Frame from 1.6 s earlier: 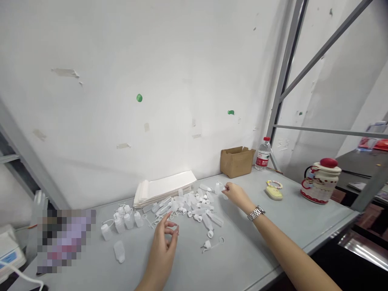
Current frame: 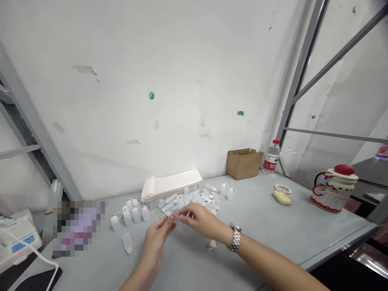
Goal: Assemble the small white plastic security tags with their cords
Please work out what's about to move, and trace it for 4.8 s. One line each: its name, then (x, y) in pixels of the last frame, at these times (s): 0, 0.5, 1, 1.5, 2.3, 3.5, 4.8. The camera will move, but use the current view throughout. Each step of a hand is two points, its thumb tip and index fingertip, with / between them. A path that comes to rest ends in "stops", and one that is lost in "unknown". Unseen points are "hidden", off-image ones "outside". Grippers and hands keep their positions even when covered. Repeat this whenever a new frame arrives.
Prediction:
small translucent plastic bottle: (174, 216) (157, 212) (164, 218) (179, 221) (179, 220) (171, 227) hidden
white plastic cap with cord: hidden hidden (181, 208) (192, 208) (185, 216) (182, 213) (181, 215)
left hand: (174, 212)/(177, 212) (153, 205)/(158, 207) (162, 206)/(165, 207) (187, 220)/(184, 214) (186, 220)/(184, 210) (174, 211)/(176, 212) (176, 212)/(177, 218)
right hand: (181, 216)/(179, 217) (179, 212)/(177, 215) (186, 208)/(187, 209) (193, 200)/(193, 198) (185, 212)/(184, 213) (186, 211)/(189, 213) (186, 214)/(187, 215)

